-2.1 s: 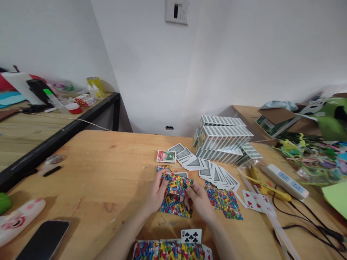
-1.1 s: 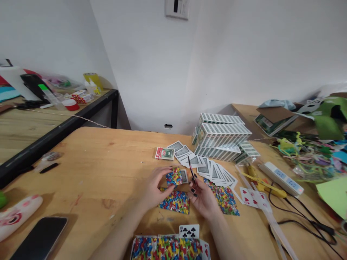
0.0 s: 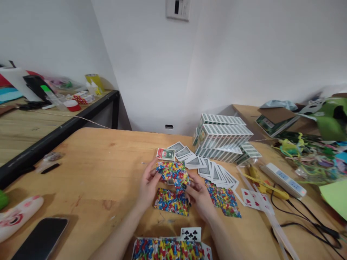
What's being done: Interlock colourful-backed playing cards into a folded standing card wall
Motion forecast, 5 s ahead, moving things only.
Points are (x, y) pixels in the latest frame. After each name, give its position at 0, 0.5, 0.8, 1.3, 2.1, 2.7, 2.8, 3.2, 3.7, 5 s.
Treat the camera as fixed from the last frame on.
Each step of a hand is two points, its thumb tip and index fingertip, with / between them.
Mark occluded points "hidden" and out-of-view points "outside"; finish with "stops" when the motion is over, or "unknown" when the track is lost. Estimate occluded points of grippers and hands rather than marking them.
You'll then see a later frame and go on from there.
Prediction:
colourful folded playing card piece: (168, 170) (170, 171) (172, 171) (172, 168) (176, 175) (176, 174) (175, 174) (176, 175) stops
colourful folded playing card piece: (182, 179) (189, 182) (192, 178) (194, 177) (196, 173) (197, 174) (197, 174) (198, 173) (197, 179) (200, 179)
left hand: (163, 174)/(161, 161) (162, 171)/(159, 165) (163, 172)/(163, 165) (160, 170)/(165, 166) (165, 176)/(169, 171) (166, 176)/(170, 171) (166, 176)/(170, 171) (165, 175)/(169, 170) (168, 175)/(170, 169) (169, 176)/(171, 171)
right hand: (185, 187)/(185, 174) (191, 185)/(194, 182) (195, 179)/(195, 177) (200, 176)/(194, 172) (202, 175)/(200, 170) (202, 174)/(198, 172) (204, 174)/(198, 171) (203, 175)/(199, 171) (203, 176)/(201, 181) (204, 177)/(200, 172)

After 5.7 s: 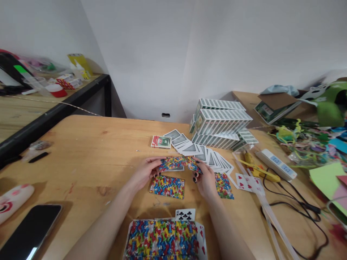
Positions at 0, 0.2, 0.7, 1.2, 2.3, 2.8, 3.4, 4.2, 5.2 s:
colourful folded playing card piece: (171, 163) (171, 163) (169, 160) (171, 164) (166, 169) (164, 169) (165, 164) (160, 166) (160, 168)
colourful folded playing card piece: (194, 165) (193, 164) (192, 162) (193, 164) (191, 170) (190, 171) (191, 167) (182, 168) (182, 169)
left hand: (164, 163)/(166, 159) (163, 163)/(166, 158) (162, 161)/(164, 158) (164, 162)/(166, 159) (165, 164)/(165, 165) (162, 163)/(162, 165) (154, 153)/(159, 170) (160, 162)/(159, 163) (159, 163)/(159, 163)
right hand: (197, 163)/(194, 158) (197, 163)/(195, 158) (195, 168)/(197, 164) (199, 176)/(197, 167) (189, 173)/(187, 169) (184, 173)/(184, 169) (183, 171)/(188, 169) (183, 167)/(185, 160) (183, 169)/(184, 162)

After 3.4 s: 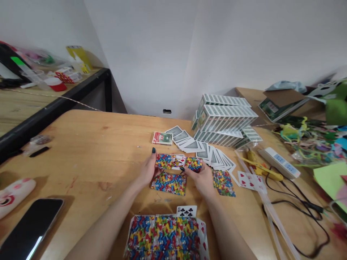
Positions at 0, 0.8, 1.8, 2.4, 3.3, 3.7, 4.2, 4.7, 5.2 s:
colourful folded playing card piece: (166, 161) (161, 163) (161, 164) stops
colourful folded playing card piece: (192, 164) (184, 165) stops
left hand: (156, 150)/(160, 166) (162, 159)/(161, 159) (161, 159)/(160, 159) (161, 161)/(162, 161) (161, 159)/(162, 158) (162, 160)/(163, 159) stops
right hand: (184, 168)/(189, 166) (185, 164)/(186, 157) (185, 166)/(185, 159) (182, 169)/(181, 161) (184, 167)/(183, 159) (184, 168)/(182, 160) stops

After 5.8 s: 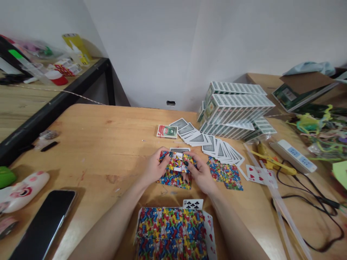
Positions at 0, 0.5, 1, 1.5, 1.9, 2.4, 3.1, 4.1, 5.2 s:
colourful folded playing card piece: (170, 160) (172, 160) (173, 160) (176, 160) (175, 155) (174, 159) (198, 141) (184, 143) (199, 142)
colourful folded playing card piece: (187, 162) (186, 162) (187, 162) (192, 158) (190, 157) (189, 160) (204, 150) (191, 151) (194, 155)
colourful folded playing card piece: (175, 178) (175, 178) (175, 178) (175, 178) (175, 178) (175, 178) (175, 178) (169, 161) (171, 154)
colourful interlocked card wall: (172, 233) (172, 233) (172, 233) (172, 233) (172, 233) (172, 233) (172, 233) (172, 233) (162, 223)
left hand: (171, 156)/(170, 156) (172, 156)/(172, 156) (175, 157)/(173, 157) (169, 159)/(176, 155) (163, 151)/(167, 142) (173, 156)/(171, 158) (177, 169)/(178, 161) (169, 157)/(172, 145) (149, 197)/(139, 207)
right hand: (186, 163)/(185, 152) (185, 163)/(185, 151) (184, 164)/(192, 146) (196, 159)/(196, 154) (192, 158)/(192, 154) (187, 160)/(190, 156) (205, 153)/(208, 153) (198, 154)/(198, 147) (198, 158)/(197, 159)

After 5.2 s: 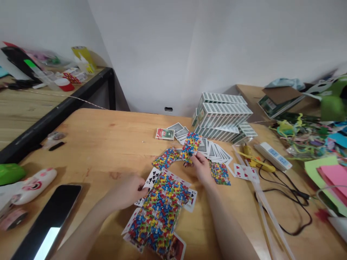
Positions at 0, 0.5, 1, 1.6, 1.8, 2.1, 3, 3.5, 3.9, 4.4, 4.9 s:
colourful folded playing card piece: (192, 142) (183, 146) (183, 146) (190, 145) (187, 149) (177, 170) (176, 168) (181, 151) (198, 143) (195, 145) (192, 148)
colourful folded playing card piece: (188, 153) (182, 157) (186, 156) (194, 157) (195, 158) (192, 167) (192, 164) (199, 154) (215, 149) (218, 150) (216, 153)
colourful interlocked card wall: (160, 209) (167, 210) (168, 207) (171, 203) (170, 202) (172, 202) (173, 203) (173, 201) (175, 188) (188, 198) (189, 197)
left hand: (149, 190)/(139, 198) (150, 169)/(148, 176) (166, 170)/(168, 169) (166, 166)/(168, 163) (165, 166)/(168, 164) (166, 166)/(167, 164) (166, 166)/(168, 165) (163, 166)/(165, 166) (156, 163)/(158, 162) (156, 205)/(168, 207) unknown
right hand: (191, 156)/(190, 157) (186, 158)/(185, 158) (189, 156)/(187, 154) (197, 161)/(196, 153) (197, 163)/(194, 154) (198, 169)/(193, 166) (195, 167)/(192, 165) (202, 155)/(203, 152) (217, 149)/(216, 145) (218, 151)/(218, 150) (217, 153)/(217, 153)

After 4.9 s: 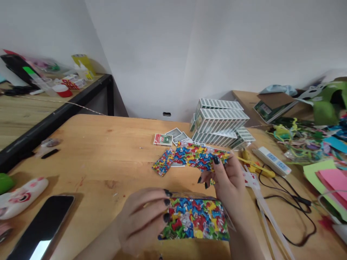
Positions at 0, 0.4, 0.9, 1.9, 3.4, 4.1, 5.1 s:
colourful folded playing card piece: (191, 155) (184, 163) (199, 155) (168, 162) stops
colourful folded playing card piece: (215, 160) (213, 172) (228, 159) (183, 162) stops
colourful interlocked card wall: (188, 208) (189, 206) (175, 209) (170, 203) stops
right hand: (216, 160)/(215, 160) (215, 173)/(217, 171) (224, 163)/(222, 157) (186, 165)/(189, 161) (188, 165)/(186, 167) (187, 165)/(184, 166) (187, 166)/(186, 169)

